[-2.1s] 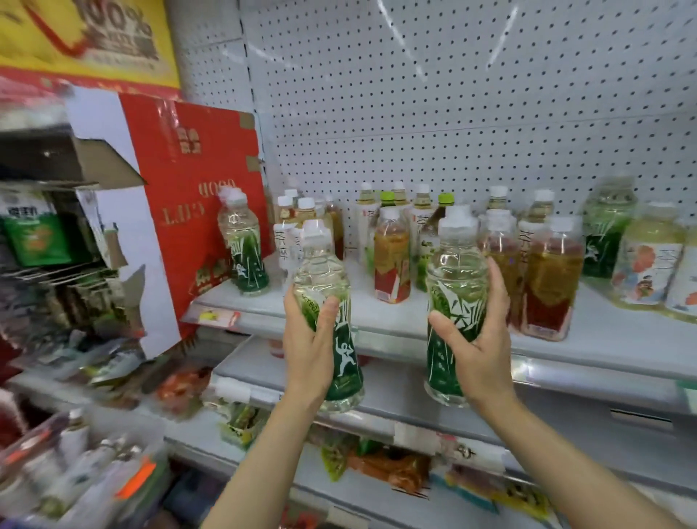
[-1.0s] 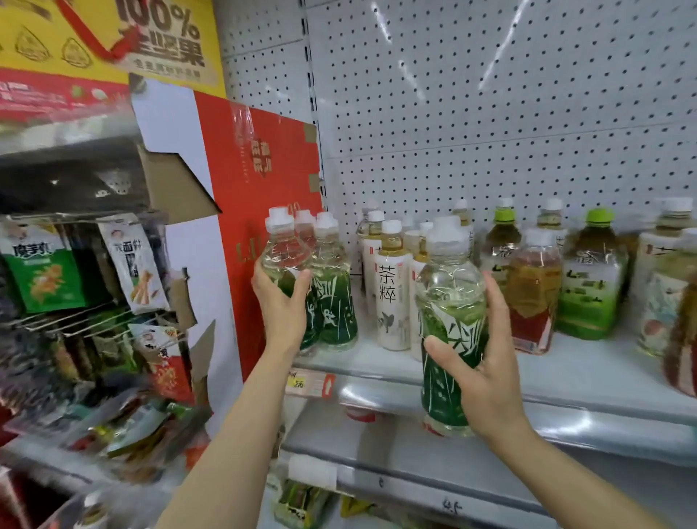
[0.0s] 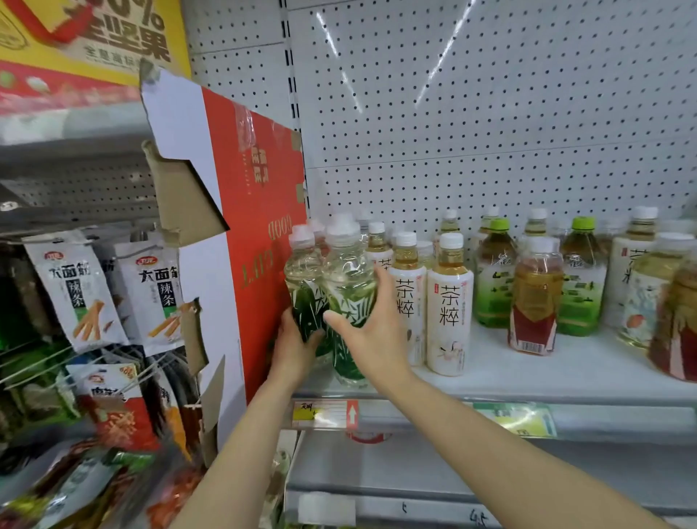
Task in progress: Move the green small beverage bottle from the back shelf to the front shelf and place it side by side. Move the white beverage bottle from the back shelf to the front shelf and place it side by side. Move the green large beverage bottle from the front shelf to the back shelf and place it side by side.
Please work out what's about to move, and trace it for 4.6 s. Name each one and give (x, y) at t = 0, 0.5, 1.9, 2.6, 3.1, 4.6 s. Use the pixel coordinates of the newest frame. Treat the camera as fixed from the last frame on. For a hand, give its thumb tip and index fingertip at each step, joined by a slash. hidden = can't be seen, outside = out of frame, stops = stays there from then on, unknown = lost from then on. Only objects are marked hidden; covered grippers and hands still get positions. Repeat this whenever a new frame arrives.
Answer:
small green bottle with white cap: (307, 292) (300, 279) (300, 279) (300, 279) (300, 279) hidden
small green bottle with white cap: (350, 303) (332, 300) (390, 284) stops
white tea bottle with leaf label: (408, 300) (408, 300) (454, 305) stops
white tea bottle with pink flower label: (449, 307) (449, 307) (500, 309) (491, 311) stops
large green tea bottle: (495, 275) (495, 275) (495, 275) (495, 275) (500, 254) (613, 160)
large green tea bottle: (580, 278) (580, 278) (580, 278) (580, 278) (569, 284) outside
left hand: (323, 324)/(299, 299) (341, 352)/(317, 312) (476, 271)/(435, 253) (494, 197)/(477, 187) (518, 237)/(491, 236) (623, 64)/(614, 53)
right hand: (322, 313)/(367, 260) (312, 310)/(355, 272) (488, 312)/(531, 257) (586, 260)/(586, 252) (574, 240)/(575, 219) outside

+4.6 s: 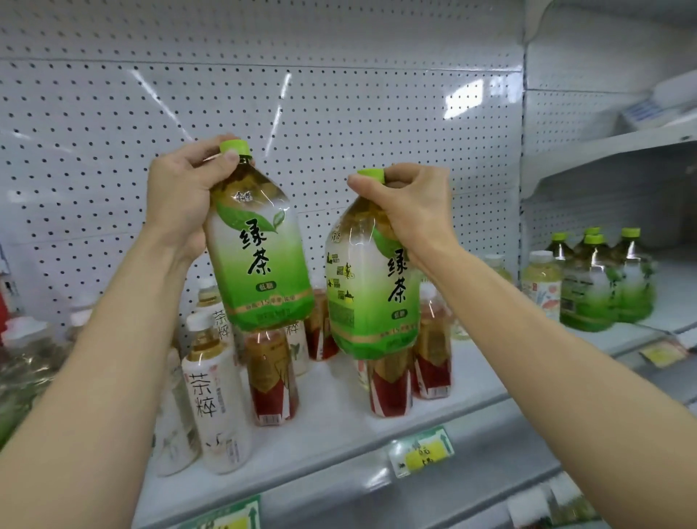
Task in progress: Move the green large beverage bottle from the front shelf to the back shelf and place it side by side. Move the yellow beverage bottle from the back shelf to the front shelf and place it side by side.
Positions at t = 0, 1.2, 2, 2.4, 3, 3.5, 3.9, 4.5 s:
large green tea bottle: (255, 242) (547, 299) (574, 291) (575, 292) (566, 302) (564, 298) stops
large green tea bottle: (372, 270) outside (656, 285) (624, 286) (644, 278) stops
yellow tea bottle with fruit label: (540, 289) (540, 289) (540, 289) (540, 289) (540, 289) (540, 289) (540, 289) (519, 306)
yellow tea bottle with fruit label: (495, 302) (495, 302) (495, 302) (495, 302) (495, 302) (495, 302) (495, 302) (515, 304)
left hand: (238, 159)/(242, 147) (563, 235)/(555, 219) (610, 233)/(600, 218) (611, 237)/(602, 222) (611, 243)/(606, 233) (640, 272)/(602, 245) (509, 253)/(488, 238) (511, 274)/(491, 264)
right hand: (344, 173)/(364, 193) outside (669, 228)/(666, 232) (636, 232)/(634, 239) (622, 325)/(629, 277) (623, 322)/(630, 283) (580, 307)/(583, 270) (521, 278)/(524, 250)

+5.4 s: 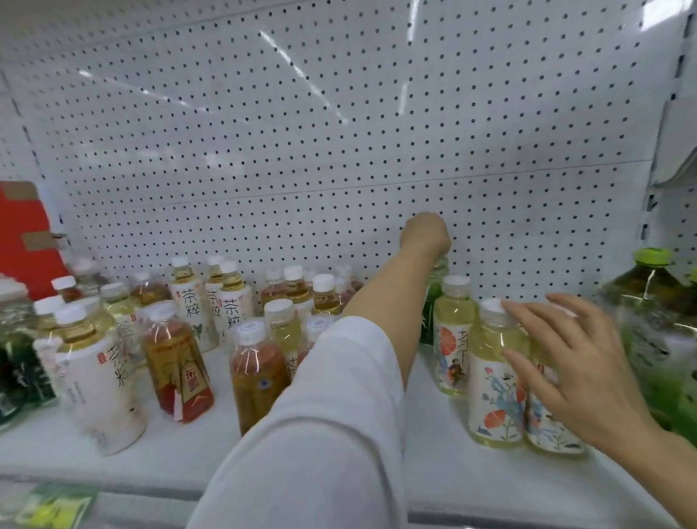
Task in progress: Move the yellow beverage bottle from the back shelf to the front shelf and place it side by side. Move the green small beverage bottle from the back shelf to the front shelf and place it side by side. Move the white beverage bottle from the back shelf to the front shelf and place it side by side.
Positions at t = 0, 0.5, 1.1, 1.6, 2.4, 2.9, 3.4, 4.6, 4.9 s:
white tea bottle with leaf label: (50, 349) (50, 349) (50, 349) (50, 349) (50, 349) (50, 349) (50, 374) (102, 317) (102, 317)
white tea bottle with pink flower label: (98, 382) (98, 382) (98, 382) (98, 382) (98, 382) (98, 382) (95, 384) (116, 355) (146, 329)
small green bottle with white cap: (435, 292) (385, 161) (198, 518) outside outside outside stops
yellow tea bottle with fruit label: (123, 322) (123, 322) hidden hidden hidden hidden hidden (66, 356) (60, 356)
left hand: (425, 241)/(432, 245) (349, 27)/(341, 44) (143, 325)/(185, 346) outside/(18, 362) outside outside (68, 327)/(88, 315) (84, 321)/(99, 312) (79, 325)/(102, 314)
right hand: (508, 349)/(511, 303) (505, 346)/(516, 300) (502, 358)/(519, 313) (321, 390)/(325, 345) (146, 429)/(141, 391) (60, 372)/(86, 316) (51, 380)/(68, 303) (99, 344)/(104, 289) (137, 338)/(138, 290)

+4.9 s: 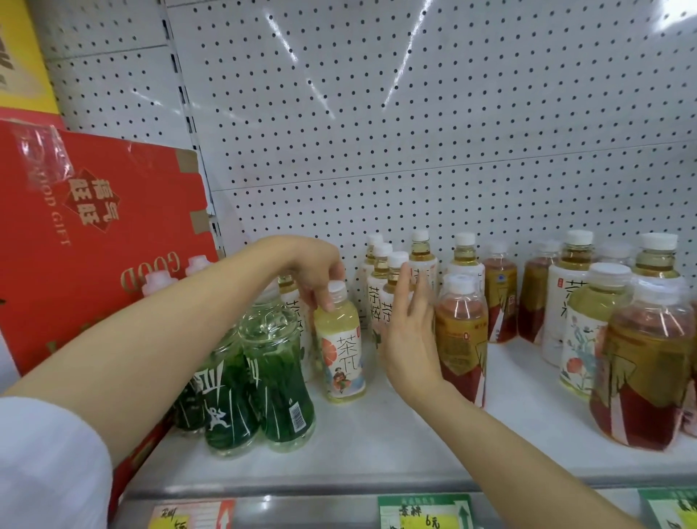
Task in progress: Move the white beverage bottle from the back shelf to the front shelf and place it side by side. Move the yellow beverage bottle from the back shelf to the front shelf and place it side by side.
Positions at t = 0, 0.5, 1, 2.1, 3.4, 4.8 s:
yellow tea bottle with fruit label: (339, 344) (397, 342) (429, 362) outside outside outside
yellow tea bottle with fruit label: hidden (320, 316) (328, 317) outside outside outside
left hand: (332, 309)/(337, 297) (354, 263)/(363, 253) (321, 278)/(318, 268) (649, 283)/(650, 269) outside (590, 230)/(547, 220)
right hand: (383, 322)/(412, 263) (377, 335)/(409, 279) (409, 353)/(441, 300) outside outside outside/(686, 230)

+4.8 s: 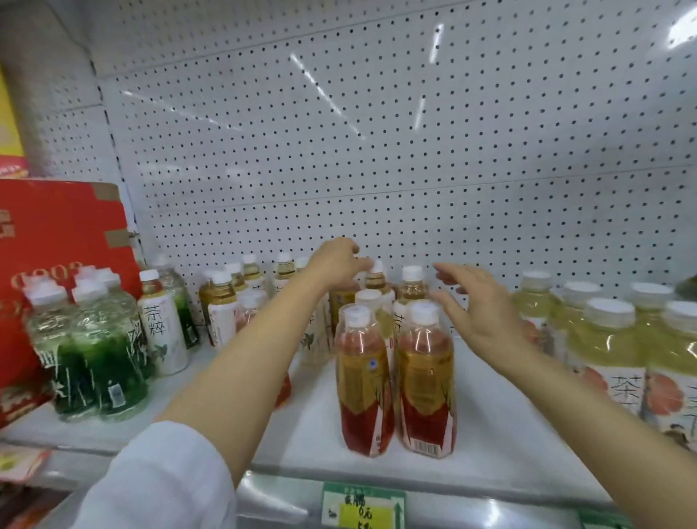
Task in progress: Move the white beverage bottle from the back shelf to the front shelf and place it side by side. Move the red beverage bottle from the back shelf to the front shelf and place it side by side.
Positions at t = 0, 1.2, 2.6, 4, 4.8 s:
white tea bottle with pink flower label: (376, 284) (193, 215) (173, 357) (183, 349) (183, 349)
white tea bottle with leaf label: (411, 297) (425, 180) (216, 366) (227, 360) (227, 360)
red and gold bottle: hidden (210, 313) (210, 313) (168, 192) (390, 355)
left hand: (373, 260)/(357, 249) (156, 116)/(177, 141) (167, 285)/(180, 293) (159, 114)/(176, 125) (361, 242)/(370, 241)
right hand: (432, 289)/(434, 264) (457, 63)/(432, 89) (201, 307)/(222, 286) (212, 310)/(227, 279) (350, 334)/(404, 285)

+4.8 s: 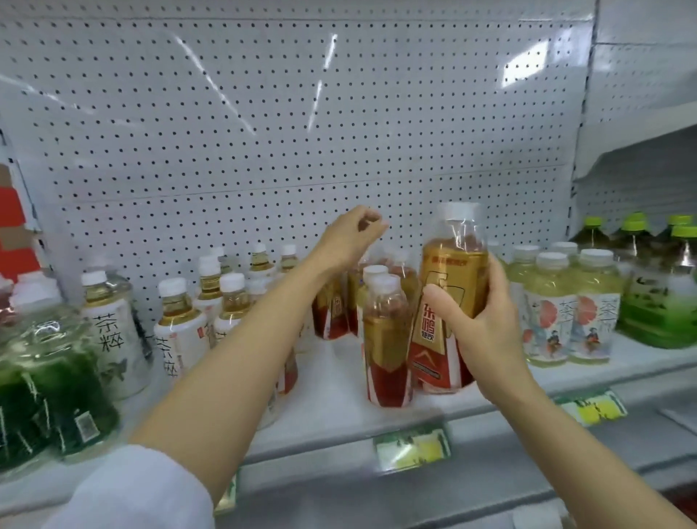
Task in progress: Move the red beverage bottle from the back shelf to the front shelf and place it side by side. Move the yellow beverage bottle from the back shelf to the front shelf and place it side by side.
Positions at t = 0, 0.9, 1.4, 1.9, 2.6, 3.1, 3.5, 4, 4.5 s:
red and gold bottle: (449, 303) (442, 334) (432, 331) (443, 339) stops
yellow tea bottle with fruit label: (370, 289) (317, 276) (365, 302) (543, 351) (635, 315) (594, 314) (593, 312) (593, 312) hidden
left hand: (387, 218)/(383, 220) (301, 204)/(299, 206) (339, 216)/(342, 211) (550, 269)/(541, 260) (569, 335)/(528, 294) (566, 341)/(533, 295) (457, 331)/(423, 289) (418, 338)/(378, 315) (266, 295)/(258, 295)
right hand: (423, 289)/(454, 245) (420, 333)/(441, 295) (414, 336)/(435, 291) (512, 380)/(541, 318) (624, 338)/(634, 302) (590, 340)/(590, 298) (556, 323)/(558, 279) (409, 296)/(408, 257) (398, 296)/(402, 269)

